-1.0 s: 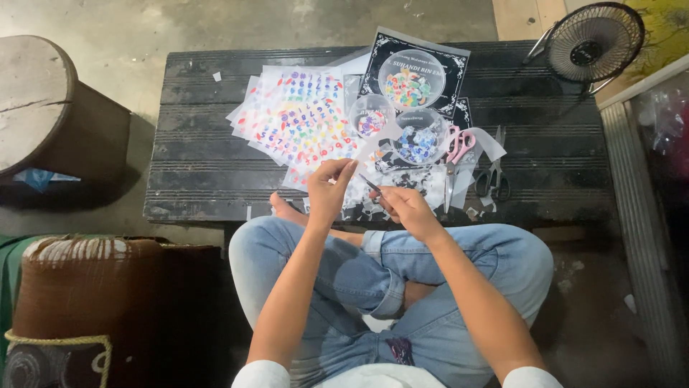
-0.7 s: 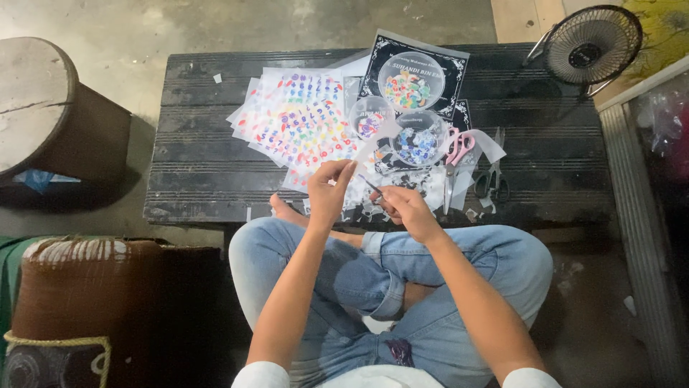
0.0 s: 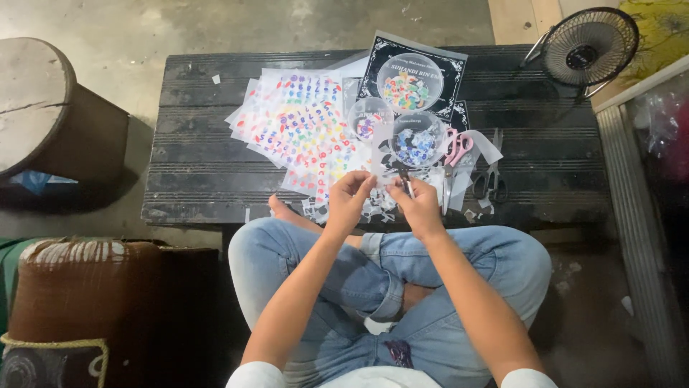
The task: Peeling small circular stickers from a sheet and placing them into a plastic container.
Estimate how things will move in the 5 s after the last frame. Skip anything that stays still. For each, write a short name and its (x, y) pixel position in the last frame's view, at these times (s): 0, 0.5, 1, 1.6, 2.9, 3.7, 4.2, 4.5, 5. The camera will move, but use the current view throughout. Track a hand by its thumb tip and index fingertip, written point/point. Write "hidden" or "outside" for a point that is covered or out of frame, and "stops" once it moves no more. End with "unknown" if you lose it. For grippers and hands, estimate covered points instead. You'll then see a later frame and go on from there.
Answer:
small black thread snips: (407, 182) (392, 195) (365, 209) (411, 189) (412, 177) (409, 176) (407, 179) (405, 180) (381, 186)
translucent sticker backing strip: (381, 151) (366, 160) (368, 159) (360, 159) hidden hidden hidden hidden hidden
tiny sticker piece: hidden hidden hidden (351, 171) (388, 186) (389, 189) (387, 184) (386, 184) (364, 170)
left hand: (376, 178)/(375, 178) (364, 177)/(366, 182) (364, 178)/(364, 183) (346, 161)/(347, 164) (383, 187)/(387, 186) (389, 191)/(391, 191) (386, 184)/(387, 183) (385, 183)/(385, 184) (361, 169)/(363, 169)
right hand: (387, 187)/(391, 190) (377, 190)/(379, 189) (380, 201)/(371, 194) (386, 191)/(387, 193) (390, 183)/(393, 185) (390, 184)/(391, 185) (389, 184)/(390, 187) (389, 185)/(391, 189) (390, 186)/(373, 195)

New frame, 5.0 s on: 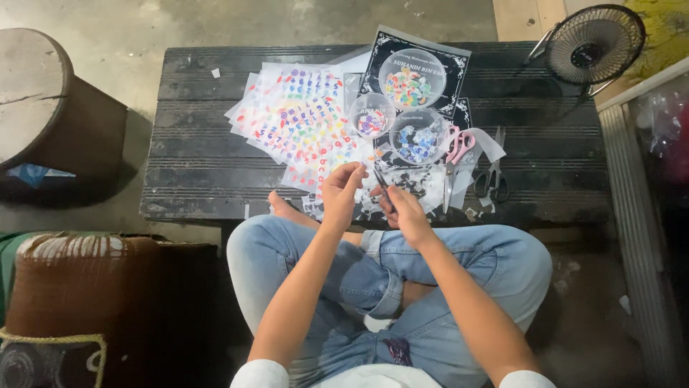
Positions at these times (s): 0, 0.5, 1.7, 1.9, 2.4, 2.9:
left hand: (362, 168)/(364, 168) (369, 171)/(371, 172) (374, 174)/(374, 174) (373, 174)/(373, 175) stops
right hand: (391, 184)/(374, 193) (388, 189)/(377, 204) (390, 187)/(382, 204) stops

